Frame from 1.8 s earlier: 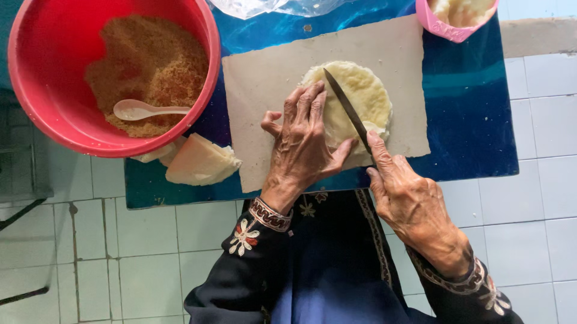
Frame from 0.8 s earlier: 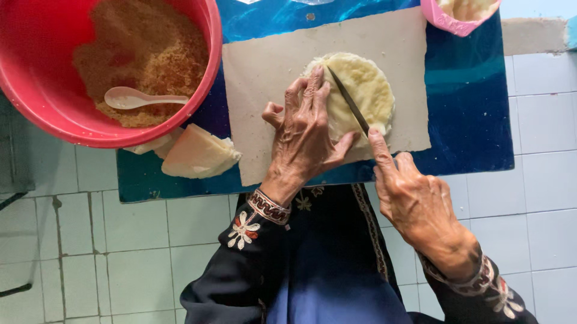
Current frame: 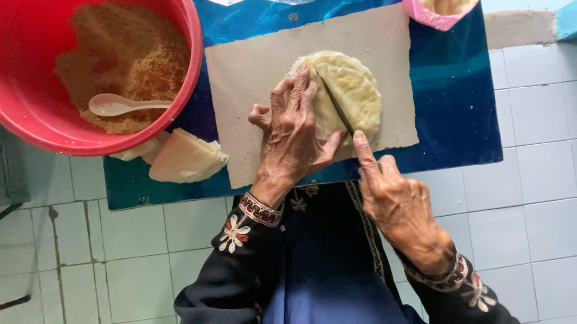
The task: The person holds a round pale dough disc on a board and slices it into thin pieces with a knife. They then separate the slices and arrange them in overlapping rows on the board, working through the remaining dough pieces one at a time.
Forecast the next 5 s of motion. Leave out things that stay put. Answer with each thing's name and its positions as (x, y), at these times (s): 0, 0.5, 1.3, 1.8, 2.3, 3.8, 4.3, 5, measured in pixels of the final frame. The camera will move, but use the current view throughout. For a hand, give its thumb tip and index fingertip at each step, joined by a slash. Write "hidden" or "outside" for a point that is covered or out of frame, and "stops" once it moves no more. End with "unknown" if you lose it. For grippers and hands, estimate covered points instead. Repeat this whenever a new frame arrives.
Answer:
kitchen knife with dark handle: (352, 131) (336, 152) (382, 227) (444, 159) (441, 138) (419, 134) stops
stack of pale yellow dough sheets: (341, 97) (341, 97) (341, 97) (341, 97) (341, 97) (315, 134) (301, 153) (309, 177)
left hand: (335, 138)/(309, 81) (328, 155)/(301, 107) (337, 159)/(309, 114) (320, 106)/(305, 88) (305, 86)/(300, 79) (292, 145)/(293, 131) (305, 150)/(291, 125) (290, 192)/(296, 162)
right hand: (363, 173)/(357, 131) (354, 186)/(345, 145) (391, 264)/(389, 226) (424, 184)/(439, 157) (419, 158)/(424, 144) (331, 105)/(336, 96) (380, 96)/(377, 90) (335, 179)/(312, 127)

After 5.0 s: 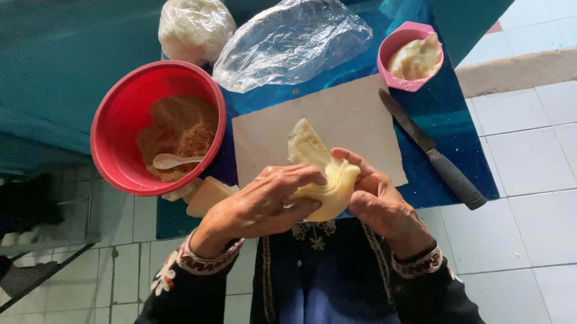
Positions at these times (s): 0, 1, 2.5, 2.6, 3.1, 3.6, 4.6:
stack of pale yellow dough sheets: (326, 184) (309, 160) (320, 166) (323, 172) (317, 185) (313, 171) (326, 162)
left hand: (315, 207)/(317, 176) (301, 149)/(305, 114) (305, 159)/(318, 134) (302, 168)/(320, 143) (302, 176)/(302, 150) (297, 170)/(286, 154) (331, 187)/(312, 142)
right hand: (358, 199)/(335, 156) (322, 181)/(332, 168) (326, 187)/(340, 151) (321, 195)/(336, 146) (335, 199)/(329, 172) (323, 155)/(321, 141) (450, 185)/(466, 165)

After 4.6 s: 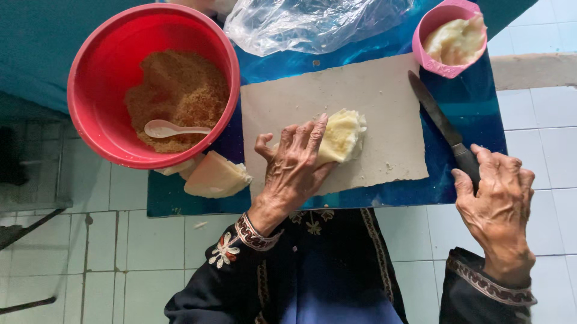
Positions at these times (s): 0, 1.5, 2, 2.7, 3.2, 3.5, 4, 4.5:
kitchen knife with dark handle: (453, 140) (363, 195) (353, 202) (352, 203) (337, 188) (335, 190) (334, 191) (340, 208)
stack of pale yellow dough sheets: (335, 140) (329, 155) stops
left hand: (336, 167)/(323, 117) (321, 173)/(308, 129) (306, 162)/(281, 122) (330, 171)/(320, 141) (328, 178)/(321, 148) (326, 179)/(318, 149) (328, 176)/(319, 146) (327, 173)/(319, 145)
right hand: (455, 175)/(475, 156) (388, 227)/(392, 192) (373, 233)/(377, 195) (365, 235)/(364, 196) (359, 232)/(350, 194) (360, 234)/(351, 195) (359, 229)/(352, 190) (369, 238)/(359, 202)

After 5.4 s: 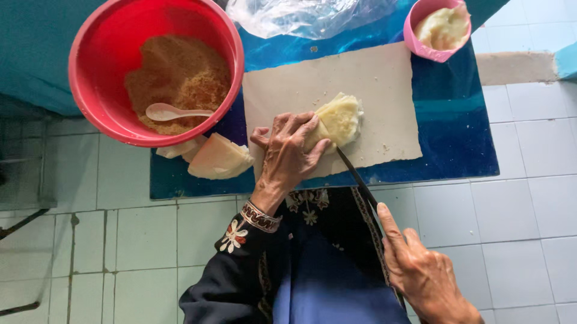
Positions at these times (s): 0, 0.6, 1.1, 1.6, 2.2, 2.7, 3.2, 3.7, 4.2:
kitchen knife with dark handle: (371, 200) (451, 193) (457, 115) (444, 112) stops
stack of pale yellow dough sheets: (332, 124) (332, 124) (332, 124) (332, 124) (326, 131) (327, 133) (338, 136) (313, 134) (310, 133)
left hand: (328, 145)/(317, 121) (313, 131)/(302, 113) (310, 134)/(293, 115) (311, 137)/(295, 125) (313, 137)/(303, 124) (315, 137)/(307, 115) (301, 135)/(300, 113) (308, 130)/(301, 105) (302, 143)/(299, 124)
right hand: (383, 241)/(380, 201) (442, 221)/(446, 184) (426, 153)/(435, 123) (401, 139)/(417, 106) (333, 130)/(335, 112) (339, 135)/(338, 119) (357, 144)/(356, 118) (315, 137)/(322, 122) (311, 145)/(324, 126)

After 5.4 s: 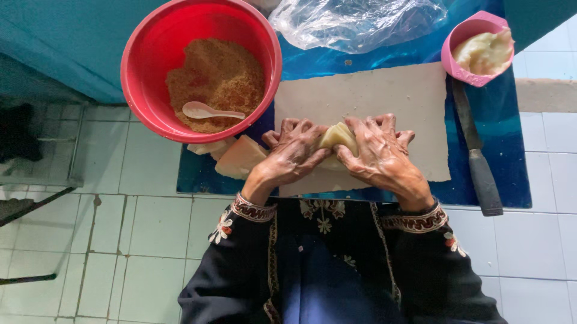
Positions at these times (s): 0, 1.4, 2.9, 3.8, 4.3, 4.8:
stack of pale yellow dough sheets: (336, 141) (327, 222) (272, 185) (389, 176) (438, 226) (436, 232)
clear plastic bag: (357, 22) (357, 22) (357, 22) (357, 9) (423, 93) (420, 118)
left hand: (328, 154)/(329, 134) (318, 229)/(313, 207) (238, 193)/(231, 174) (357, 49)/(332, 24) (358, 23)/outside (386, 195)/(409, 155)
right hand: (339, 153)/(347, 125) (329, 232)/(339, 204) (285, 196)/(282, 154) (399, 186)/(404, 151) (456, 240)/(455, 199) (450, 245)/(442, 207)

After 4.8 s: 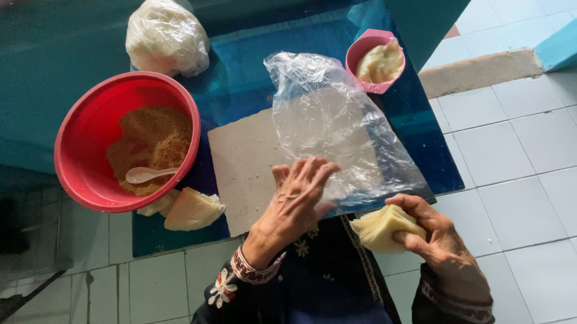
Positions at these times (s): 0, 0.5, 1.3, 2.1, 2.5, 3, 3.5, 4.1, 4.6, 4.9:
stack of pale yellow dough sheets: (386, 229) (344, 212) (269, 68) (267, 41) (268, 62) stops
clear plastic bag: (338, 131) (334, 134) (307, 116) (312, 81) (328, 97) (288, 107) (282, 110) stops
wedge of pale peach dough sheets: (193, 211) (193, 211) (193, 211) (193, 211) (193, 211) (193, 211) (193, 211) (191, 205) (199, 221) (334, 208)
left hand: (333, 207)/(339, 165) (317, 188)/(328, 167) (312, 175)/(285, 123) (305, 163)/(281, 117) (295, 151)/(271, 106) (241, 93)/(244, 75) (219, 211)/(197, 202) (213, 216)/(182, 209) (217, 239)/(178, 213) (282, 217)/(222, 178)
right hand: (401, 238)/(391, 202) (355, 217)/(341, 185) (285, 89)/(281, 66) (284, 71)/(277, 48) (299, 94)/(293, 85) (332, 163)/(324, 148) (268, 226)/(254, 215) (204, 204)/(199, 178) (221, 225)/(211, 199) (348, 213)/(346, 182)

